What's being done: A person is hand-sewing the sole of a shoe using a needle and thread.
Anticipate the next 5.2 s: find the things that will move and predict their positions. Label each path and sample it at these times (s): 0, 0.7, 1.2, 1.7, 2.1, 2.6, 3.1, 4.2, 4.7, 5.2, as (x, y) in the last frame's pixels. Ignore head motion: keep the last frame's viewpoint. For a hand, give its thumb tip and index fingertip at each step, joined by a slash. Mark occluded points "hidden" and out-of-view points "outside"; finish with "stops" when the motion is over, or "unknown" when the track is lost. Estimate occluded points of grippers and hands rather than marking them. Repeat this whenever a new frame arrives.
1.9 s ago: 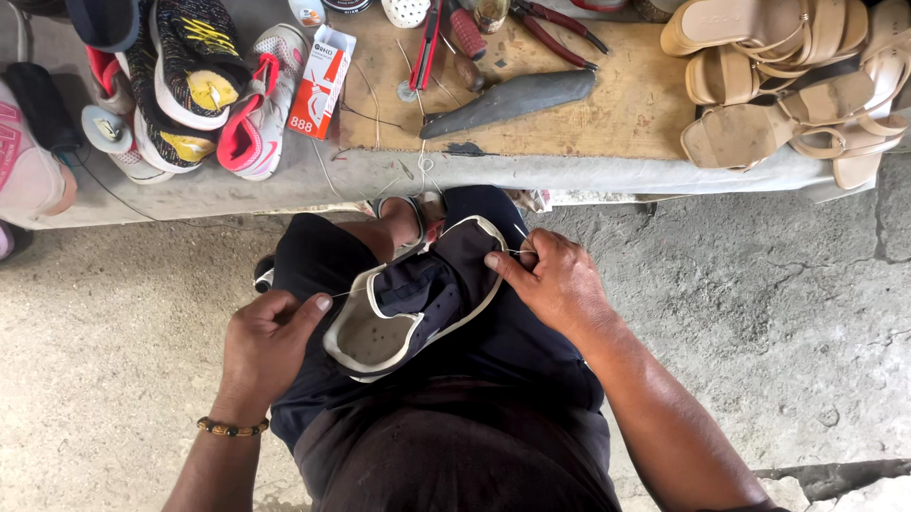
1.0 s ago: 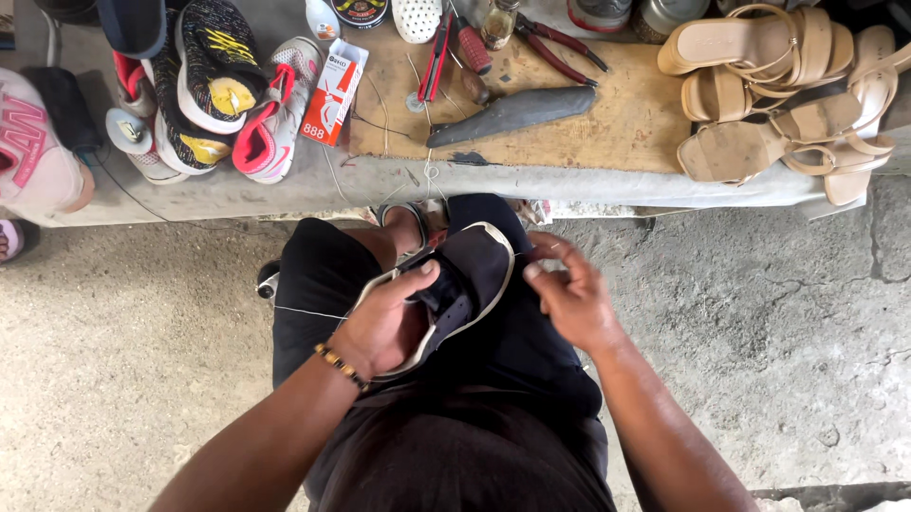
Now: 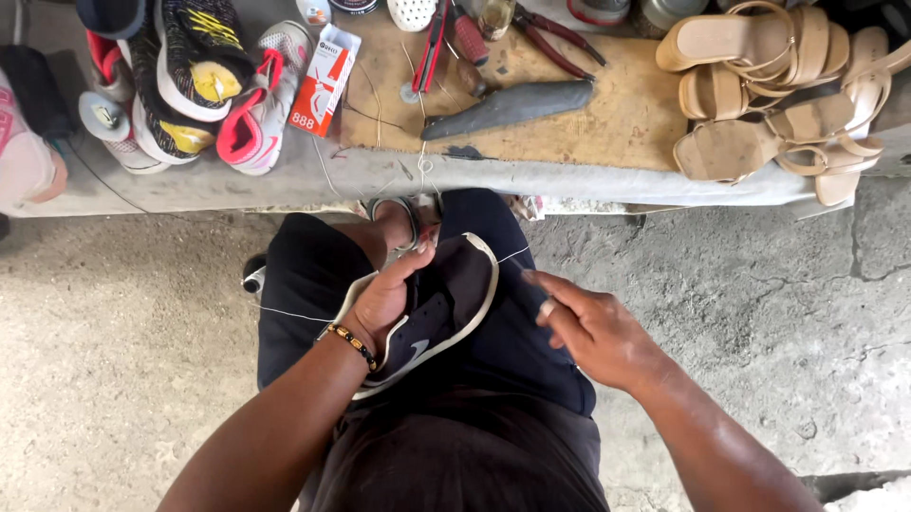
wooden-handled sewing awl: (548, 300) (536, 289) (531, 280) (533, 282) (532, 281) (527, 276) (514, 274) (512, 266) (533, 261) (532, 258)
white sewing thread: (296, 314) (296, 314) (296, 314) (296, 314) (296, 314) (296, 314) (296, 314) (296, 314) (328, 327) (311, 298)
left hand: (434, 244)/(460, 240) (433, 238)/(458, 239) (438, 256)/(462, 255) (430, 238)/(456, 237) (434, 251)/(460, 247) (437, 262)/(462, 258) (444, 266)/(468, 263) (450, 262)/(474, 264) (371, 311)/(342, 305) (335, 311)/(315, 279)
right hand: (551, 312)/(527, 282) (549, 303)/(524, 276) (551, 297)/(522, 274) (553, 297)/(529, 274) (551, 295)/(528, 275) (552, 284)/(514, 267) (548, 282)/(508, 271) (538, 271)/(509, 266) (551, 270)/(528, 258) (550, 269)/(525, 254)

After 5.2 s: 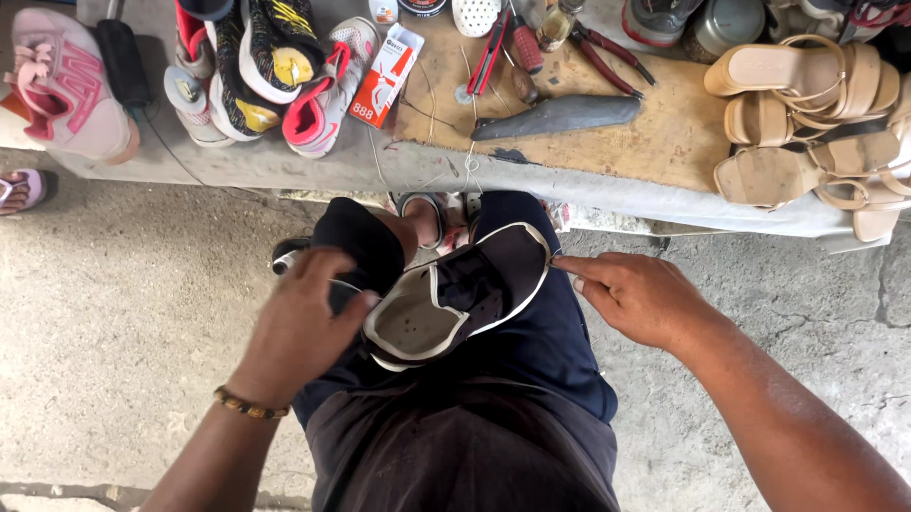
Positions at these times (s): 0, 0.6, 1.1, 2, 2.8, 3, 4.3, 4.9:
wooden-handled sewing awl: (564, 265) (565, 271) (564, 271) (565, 274) (558, 275) (563, 271) (608, 293) (558, 265)
white sewing thread: (346, 284) (402, 324) (334, 298) (333, 303) (331, 303) (335, 298) (566, 258) (556, 253)
left hand: (372, 297)/(355, 265) (347, 366)/(358, 355) (452, 306)/(449, 307) (456, 308)/(458, 313) (423, 329)/(425, 335) (422, 332)/(426, 337) (425, 315)/(429, 323) (415, 319)/(418, 327)
right hand: (582, 277)/(556, 261) (587, 289)/(553, 267) (578, 284)/(555, 266) (583, 282)/(556, 268) (554, 286)/(554, 269) (545, 279)/(580, 281) (611, 254)/(597, 280) (514, 276)/(550, 278)

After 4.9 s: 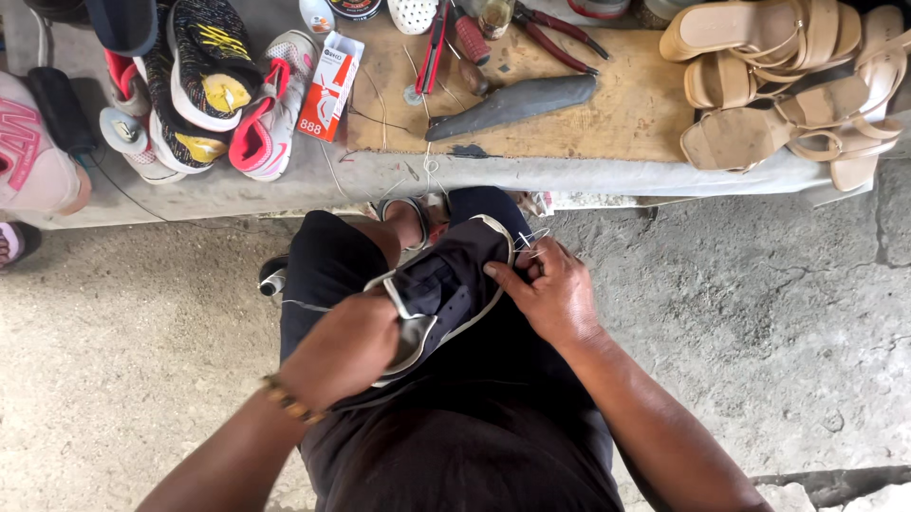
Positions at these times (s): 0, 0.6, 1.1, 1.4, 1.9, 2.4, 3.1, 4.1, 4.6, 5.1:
wooden-handled sewing awl: (532, 252) (559, 263) (558, 262) (554, 263) (624, 298) (543, 257) (547, 259) (527, 259) (596, 271) (538, 241)
white sewing thread: (532, 239) (528, 247) (528, 255) (528, 258) (560, 242) (522, 253) (526, 255) (359, 306) (309, 311) (309, 311)
left hand: (394, 325)/(399, 332) (336, 293)/(336, 276) (361, 308)/(365, 285) (362, 308)/(364, 284) (363, 312)/(365, 288) (353, 353)/(329, 383) (395, 328)/(394, 324) (337, 315)/(293, 353) (373, 308)/(395, 319) (475, 258)/(488, 260)
right hand: (490, 268)/(526, 266) (543, 264)/(537, 253) (554, 262)/(539, 254) (557, 267)/(546, 260) (633, 264)/(595, 239) (530, 265)/(521, 221) (511, 269)/(529, 238) (497, 265)/(533, 267) (577, 236)/(576, 238) (516, 238)/(509, 225)

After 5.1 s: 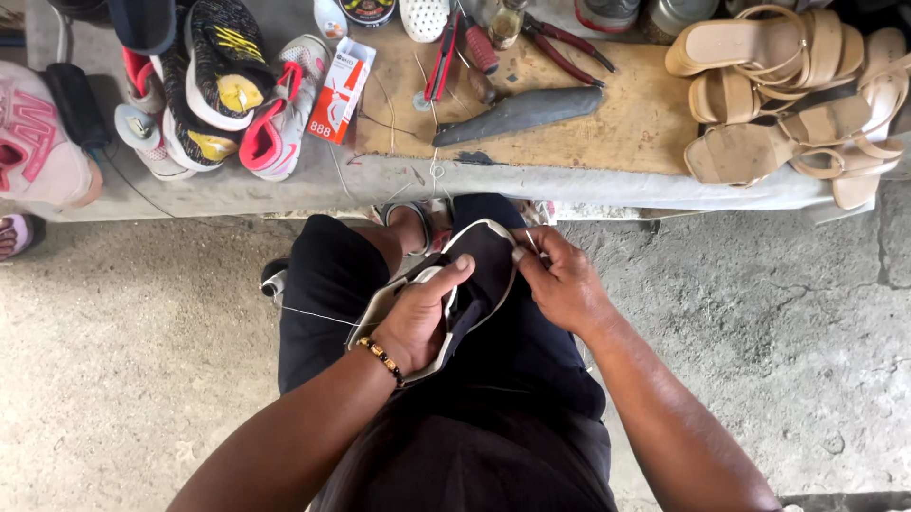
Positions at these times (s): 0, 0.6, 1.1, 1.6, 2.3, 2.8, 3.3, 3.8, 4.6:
dark sneaker with white sole: (444, 299) (437, 308) (434, 309) (435, 310) (437, 310) (440, 312) (442, 315) (440, 320) (440, 309)
wooden-handled sewing awl: (539, 252) (563, 272) (537, 284) (538, 288) (536, 281) (532, 274) (526, 272) (519, 272) (528, 266)
left hand: (478, 266)/(490, 269) (424, 258)/(469, 254) (417, 245)/(457, 245) (420, 249)/(449, 246) (423, 251)/(462, 252) (430, 258)/(467, 265) (447, 274)/(473, 288) (445, 284)/(465, 294) (451, 285)/(459, 300)
right hand: (518, 248)/(512, 235) (568, 238)/(559, 226) (543, 300)/(526, 268) (548, 296)/(525, 270) (556, 293)/(527, 275) (559, 279)/(523, 272) (555, 279)/(516, 275) (540, 278)/(506, 276) (550, 268)/(521, 265)

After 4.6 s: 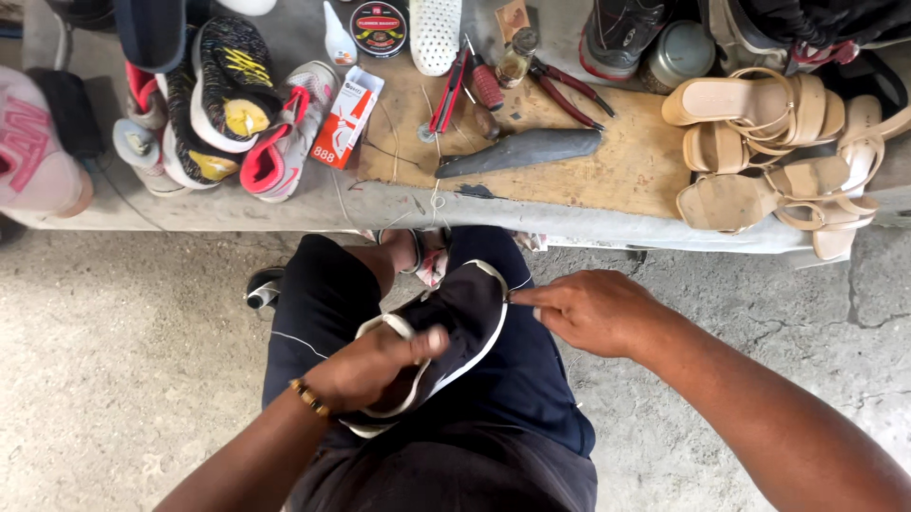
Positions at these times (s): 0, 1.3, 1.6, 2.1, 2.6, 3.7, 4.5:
white sewing thread: (299, 341) (384, 398) (297, 353) (368, 391) (299, 351) (306, 345) (305, 347)
left hand: (448, 317)/(453, 329) (336, 436)/(352, 430) (405, 366)/(396, 376) (313, 436)/(322, 420) (416, 371)/(397, 376) (384, 353)/(379, 355) (377, 358)/(379, 359)
right hand: (545, 303)/(516, 296) (540, 314)/(518, 299) (539, 315)/(518, 299) (540, 315)/(517, 300) (533, 310)/(517, 294) (535, 304)/(524, 304) (507, 311)/(547, 318)

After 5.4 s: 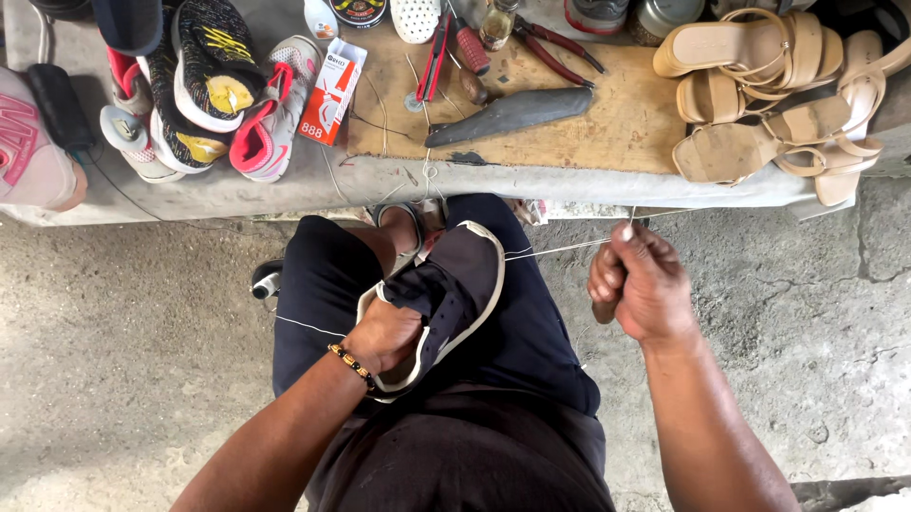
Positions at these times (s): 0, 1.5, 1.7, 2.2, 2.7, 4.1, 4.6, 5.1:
wooden-handled sewing awl: (615, 277) (550, 267) (548, 271) (631, 298) (532, 263) (518, 261) (520, 259) (577, 263)
white sewing thread: (555, 249) (370, 322) (376, 328) (561, 246) (306, 324) (370, 324) (370, 318) (311, 328)
left hand: (391, 340)/(404, 342) (348, 340)/(349, 342) (362, 345)/(362, 351) (398, 348)/(407, 345) (400, 343)/(410, 329) (350, 336)/(312, 371) (353, 328)/(317, 363) (457, 301)/(454, 313)
right hand: (622, 226)/(611, 266) (536, 271)/(524, 261) (556, 275)/(537, 265) (639, 266)/(611, 247) (521, 269)/(519, 247) (489, 276)/(523, 274) (490, 273)/(520, 270) (554, 254)/(566, 237)

